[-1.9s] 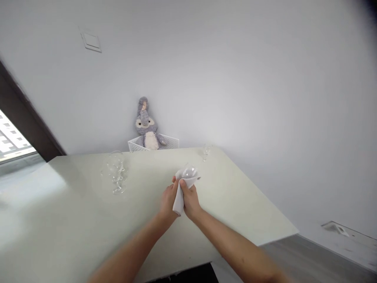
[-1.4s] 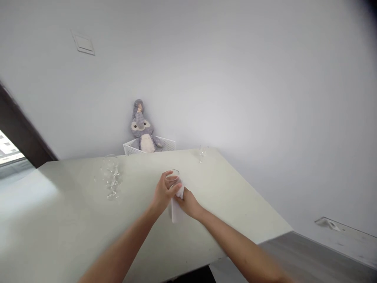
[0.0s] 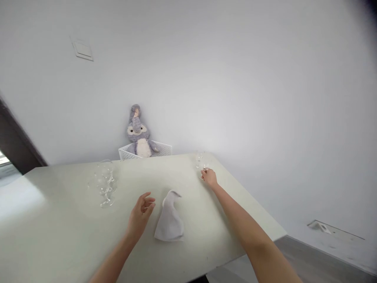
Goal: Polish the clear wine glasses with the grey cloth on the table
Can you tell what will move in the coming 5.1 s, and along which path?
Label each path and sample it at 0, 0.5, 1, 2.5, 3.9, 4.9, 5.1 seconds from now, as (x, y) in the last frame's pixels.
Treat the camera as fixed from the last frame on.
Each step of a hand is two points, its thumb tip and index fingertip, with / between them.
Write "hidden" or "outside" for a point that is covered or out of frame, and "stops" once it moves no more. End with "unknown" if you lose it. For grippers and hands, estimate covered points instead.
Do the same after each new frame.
grey cloth: (170, 220) (170, 220) (170, 220) (156, 198) (163, 215) (171, 210) (164, 218)
clear wine glass: (104, 192) (104, 192) (103, 199) (136, 189) hidden (152, 197) (153, 196)
left hand: (154, 204)/(150, 194) (152, 205)/(150, 198) (97, 208)/(100, 203) (137, 190)/(135, 186) unknown
right hand: (203, 172)/(202, 176) (201, 168)/(200, 171) (188, 194)/(187, 195) (162, 178)/(160, 172) (165, 200)/(158, 198) (169, 197)/(161, 198) (164, 209)/(158, 203)

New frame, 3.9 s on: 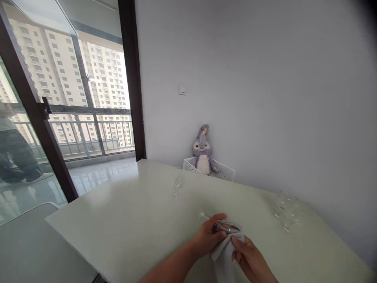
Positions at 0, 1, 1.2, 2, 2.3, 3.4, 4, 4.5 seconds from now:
grey cloth: (226, 253) (239, 257) (226, 259) (232, 249) (222, 248) (235, 223) (252, 252) (234, 235)
clear wine glass: hidden (222, 227) (220, 224) (224, 222) (223, 225) (228, 225) (240, 230) (242, 219)
right hand: (231, 236)/(220, 228) (236, 236)/(225, 230) (226, 247)/(220, 233) (230, 237)/(222, 229) (228, 249)/(220, 242) (230, 241)/(226, 222) (264, 225)/(243, 220) (233, 232)/(229, 227)

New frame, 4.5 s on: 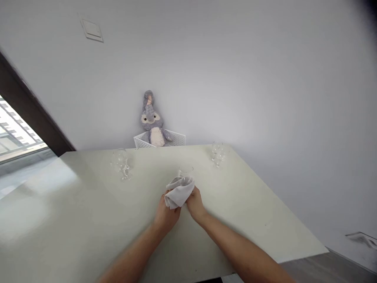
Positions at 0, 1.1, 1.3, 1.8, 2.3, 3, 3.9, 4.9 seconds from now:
grey cloth: (179, 193) (182, 199) (180, 193) (170, 219) (183, 218) (182, 202) (176, 203) hidden
clear wine glass: (184, 178) (163, 187) (160, 187) (148, 186) (178, 202) (226, 163) (224, 166) (224, 166)
clear wine glass: (123, 167) (123, 167) (123, 167) (123, 167) (123, 167) (123, 167) (122, 171) (164, 182)
right hand: (180, 190)/(177, 188) (179, 195)/(173, 193) (179, 192)/(170, 192) (178, 219)/(168, 200) (176, 197)/(176, 196) (223, 170)/(222, 175) (173, 216)/(177, 204) unknown

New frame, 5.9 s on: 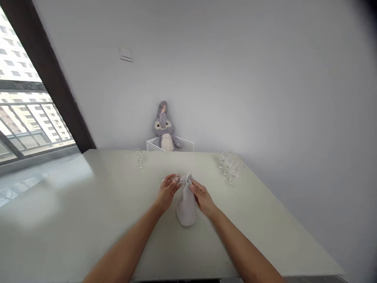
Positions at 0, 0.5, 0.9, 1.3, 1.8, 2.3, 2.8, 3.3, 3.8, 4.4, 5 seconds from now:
grey cloth: (187, 206) (181, 214) (185, 209) (188, 210) (184, 212) (185, 209) (200, 193) (197, 186) (189, 205) (190, 210) (199, 189)
clear wine glass: (175, 181) (177, 187) (180, 184) (182, 189) (180, 194) (183, 193) (188, 186) (191, 193) (192, 182) (181, 187) (180, 189)
left hand: (175, 181)/(175, 176) (179, 185)/(181, 180) (181, 186)/(183, 180) (183, 190)/(185, 181) (180, 187)/(185, 183) (180, 188)/(183, 183) (178, 191)/(178, 191) (186, 199)/(187, 197) (186, 195)/(188, 193) (183, 189)/(180, 179) (179, 184)/(177, 184)
right hand: (192, 185)/(185, 180) (184, 199)/(180, 184) (187, 198)/(183, 189) (189, 200)/(185, 193) (187, 204)/(183, 195) (187, 202)/(183, 194) (208, 190)/(201, 186) (193, 190)/(189, 190) (192, 189)/(187, 187) (184, 201)/(185, 200) (195, 198)/(192, 191)

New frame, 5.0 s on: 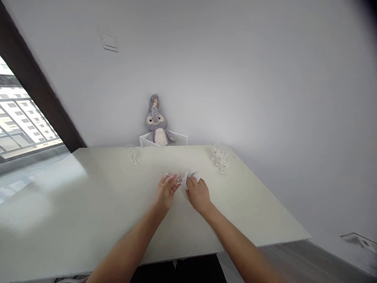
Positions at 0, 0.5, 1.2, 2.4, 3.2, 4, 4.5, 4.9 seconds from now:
grey cloth: (191, 179) (194, 193) (182, 212) (172, 215) (206, 175) (189, 186) (182, 188) (186, 189)
clear wine glass: (173, 180) (175, 191) (232, 174) (231, 170) stops
clear wine glass: (134, 155) (134, 155) (134, 155) (133, 157) (165, 166) (172, 175) (172, 176) (178, 175)
left hand: (173, 176)/(171, 176) (182, 194)/(167, 184) (185, 190)/(181, 175) (122, 158)/(131, 156) (163, 164)/(162, 163) (172, 174)/(169, 171) (175, 176)/(173, 173) (181, 181)/(179, 169)
right hand: (188, 188)/(185, 182) (195, 185)/(186, 184) (223, 178)/(222, 185) (175, 188)/(178, 193) (209, 170)/(220, 159) (196, 175)/(194, 182) (178, 191)/(175, 182) (188, 179)/(185, 184)

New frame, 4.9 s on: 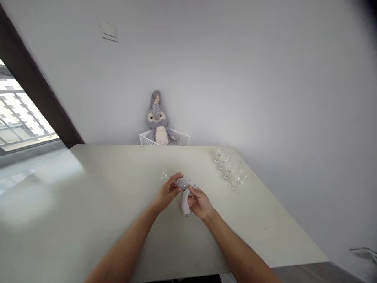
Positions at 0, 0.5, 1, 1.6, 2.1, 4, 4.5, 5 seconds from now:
grey cloth: (186, 198) (186, 197) (184, 199) (191, 194) (190, 187) (224, 164) (213, 172) (204, 178)
clear wine glass: (178, 182) (178, 183) (177, 183) (182, 183) (184, 185) (207, 173) (211, 167) (192, 158)
left hand: (181, 188)/(180, 173) (182, 188)/(181, 174) (183, 187)/(181, 175) (177, 186)/(181, 179) (177, 188)/(179, 184) (200, 181)/(194, 196) (197, 177)/(208, 187) (185, 171)/(186, 181)
right hand: (189, 186)/(185, 190) (189, 185)/(182, 188) (188, 186)/(182, 188) (189, 185)/(188, 186) (192, 193)/(187, 193) (219, 158)/(209, 150) unknown

